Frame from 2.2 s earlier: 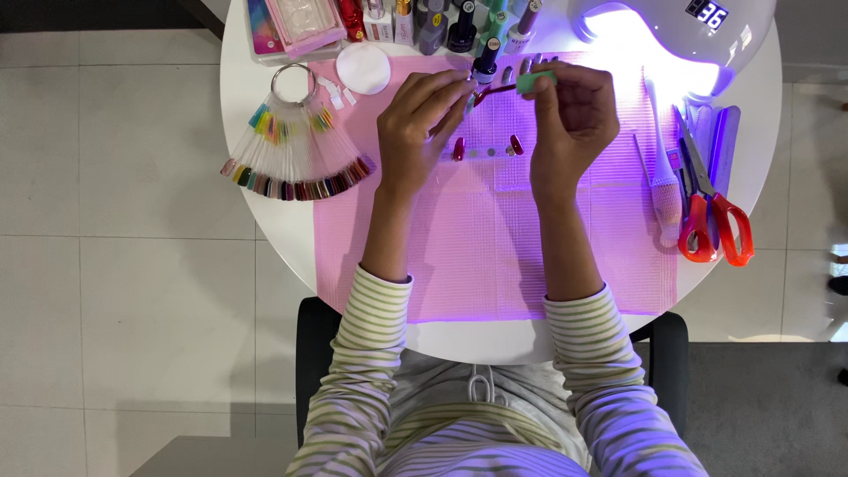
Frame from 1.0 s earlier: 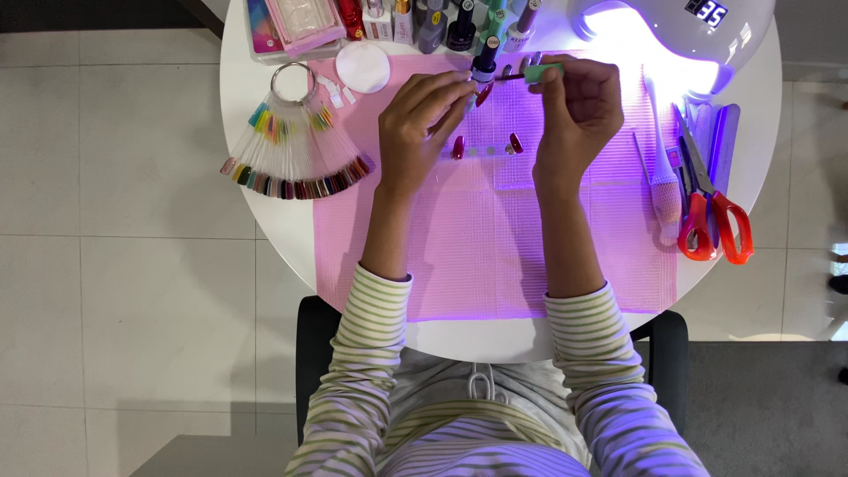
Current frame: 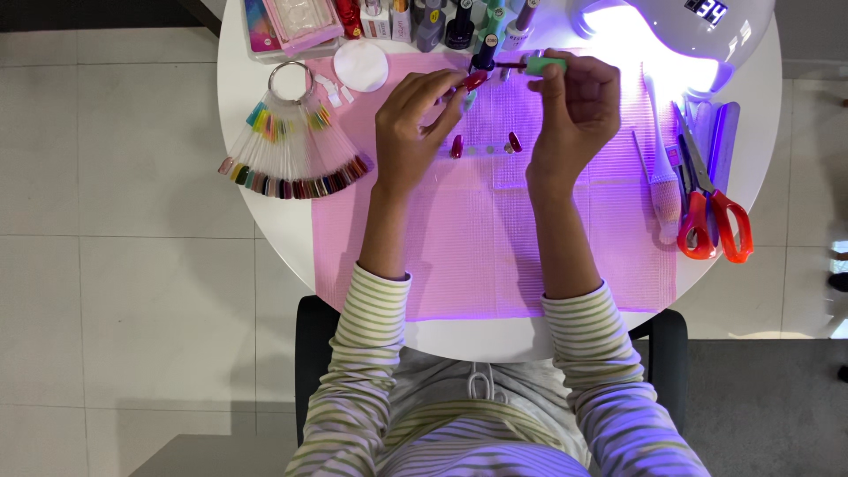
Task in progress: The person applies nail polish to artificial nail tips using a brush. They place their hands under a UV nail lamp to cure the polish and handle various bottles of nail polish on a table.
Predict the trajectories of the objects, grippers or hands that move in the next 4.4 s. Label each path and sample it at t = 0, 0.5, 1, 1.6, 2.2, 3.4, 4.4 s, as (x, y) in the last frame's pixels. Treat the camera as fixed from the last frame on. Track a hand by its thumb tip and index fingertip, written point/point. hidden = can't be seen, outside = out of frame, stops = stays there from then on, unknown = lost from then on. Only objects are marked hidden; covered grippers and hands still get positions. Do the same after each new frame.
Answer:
red nail tip on gold holder: (473, 81) (457, 73) (459, 74) (459, 74) (460, 76) (444, 67) (451, 71)
polish brush with mint green cap: (538, 65) (487, 83) (482, 88) (492, 87) (503, 85) (470, 78) (548, 87)
open mint green polish bottle: (468, 101) (468, 101) (468, 101) (468, 101) (468, 101) (468, 101) (531, 102)
left hand: (462, 92)/(463, 75) (449, 86)/(447, 66) (450, 87)/(446, 66) (451, 88)/(448, 66) (451, 88)/(449, 67) (437, 81)/(432, 56) (445, 84)/(439, 61)
right hand: (548, 67)/(566, 62) (490, 88)/(494, 85) (492, 90)/(484, 89) (499, 95)/(496, 78) (508, 92)/(512, 75) (474, 76)/(464, 63) (532, 97)/(539, 44)

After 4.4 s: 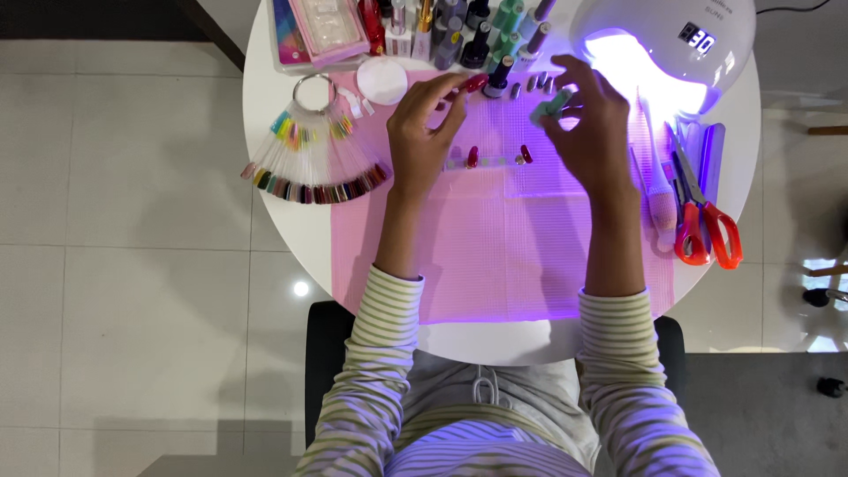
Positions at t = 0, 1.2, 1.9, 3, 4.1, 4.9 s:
red nail tip on gold holder: (473, 83) (493, 98) (500, 100) (502, 101) (508, 109) (511, 111)
polish brush with mint green cap: (559, 101) (584, 90) (584, 90) (590, 84) (569, 95) (565, 94)
left hand: (466, 95)/(463, 74) (482, 104)/(488, 91) (489, 107)/(495, 95) (494, 110)/(493, 94) (499, 114)/(500, 96) (498, 115)/(503, 98)
right hand: (543, 110)/(553, 61) (583, 87)/(596, 74) (584, 85)/(598, 74) (591, 76)/(612, 68) (574, 86)/(591, 90) (571, 88)/(586, 86)

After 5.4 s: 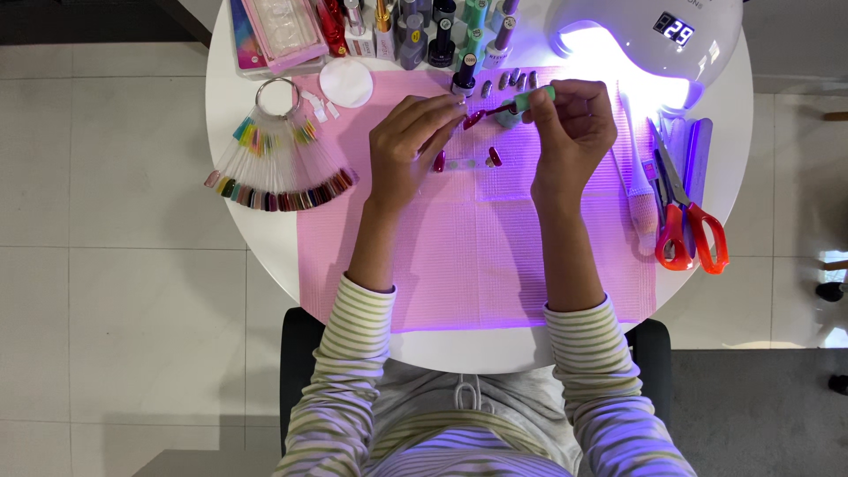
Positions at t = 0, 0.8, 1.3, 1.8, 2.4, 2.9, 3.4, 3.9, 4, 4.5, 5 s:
polish brush with mint green cap: (527, 101) (521, 104) (510, 109) (516, 105) (515, 109) (517, 103) (526, 99) (521, 105) (509, 110) (516, 107) (528, 99)
right hand: (535, 90)/(551, 90) (526, 93)/(543, 94) (511, 99)/(529, 98) (519, 96)/(539, 98) (520, 98)/(536, 102) (523, 93)/(538, 97) (539, 90)/(548, 97) (532, 95)/(544, 102) (519, 98)/(531, 105) (523, 96)/(537, 100) (538, 89)/(553, 96)

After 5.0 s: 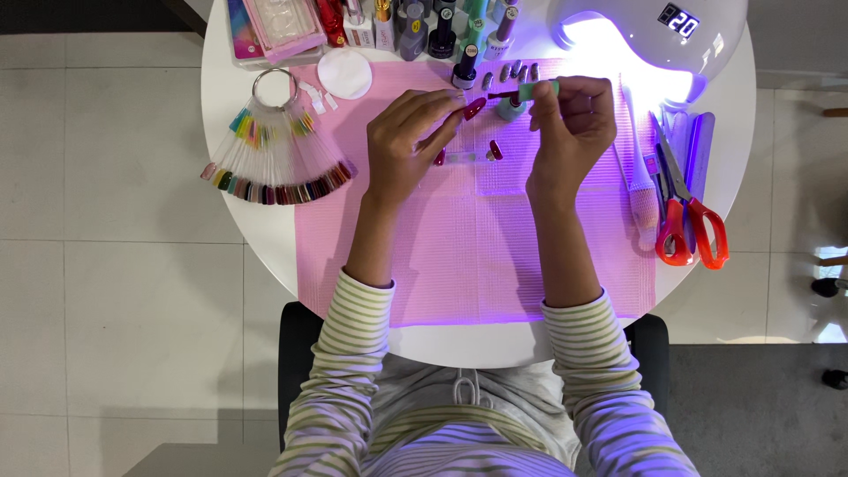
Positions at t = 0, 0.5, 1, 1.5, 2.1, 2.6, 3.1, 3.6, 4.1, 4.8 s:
polish brush with mint green cap: (530, 91) (526, 96) (509, 106) (515, 101) (528, 97) (512, 103) (520, 100) (535, 93) (515, 103) (516, 104)
right hand: (541, 81)/(556, 89) (534, 85)/(552, 91) (513, 94)/(532, 99) (522, 86)/(539, 92) (543, 84)/(551, 96) (522, 90)/(534, 97) (528, 88)/(547, 95) (550, 83)/(560, 92) (524, 91)/(540, 97) (523, 91)/(541, 95)

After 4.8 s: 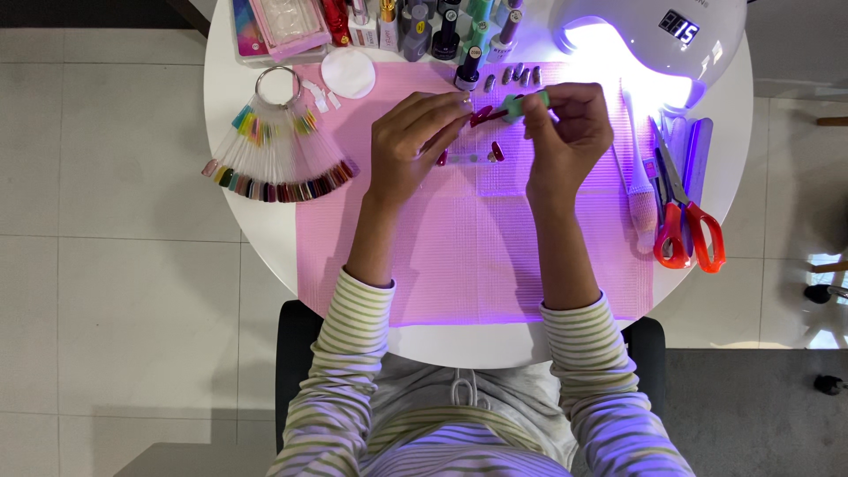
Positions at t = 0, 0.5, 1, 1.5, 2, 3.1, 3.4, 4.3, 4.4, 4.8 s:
red nail tip on gold holder: (480, 115) (481, 116) (480, 115) (476, 113) (477, 117) (470, 106) (471, 107) (460, 110) stops
polish brush with mint green cap: (519, 106) (530, 98) (544, 89) (519, 96) (519, 96) (541, 97) (530, 103) (498, 113) stops
left hand: (468, 118)/(469, 104) (469, 118)/(471, 107) (467, 117)/(468, 105) (466, 115)/(464, 102) (470, 121)/(466, 108) (466, 119)/(463, 94) (466, 116)/(466, 91) (439, 97)/(458, 89) stops
right hand: (527, 94)/(545, 97) (540, 86)/(557, 92) (555, 86)/(569, 83) (526, 97)/(538, 85) (527, 99)/(541, 89) (557, 91)/(566, 88) (546, 93)/(553, 93) (514, 98)/(517, 105) stops

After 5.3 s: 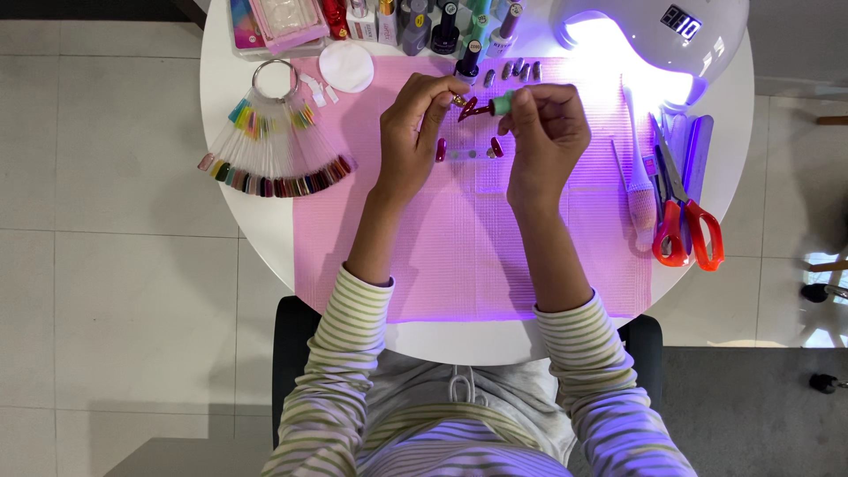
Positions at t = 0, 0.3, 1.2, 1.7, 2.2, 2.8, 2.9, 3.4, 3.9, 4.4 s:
red nail tip on gold holder: (465, 106) (465, 105) (451, 93) (462, 101) (461, 104) (463, 105) (464, 105) (464, 105) (463, 100) (464, 98)
polish brush with mint green cap: (502, 105) (515, 100) (503, 103) (508, 101) (519, 98) (520, 101) (513, 106) (505, 107) (524, 101) (505, 105)
left hand: (448, 95)/(465, 85) (447, 93)/(463, 83) (453, 93)/(447, 70) stops
right hand: (520, 91)/(523, 97) (533, 88)/(536, 94) (519, 94)/(527, 96) (524, 89)/(534, 96) (536, 87)/(542, 101) (538, 89)/(546, 102) (531, 92)/(536, 106) (517, 94)/(529, 104) (543, 90)/(549, 102) (520, 93)/(530, 106)

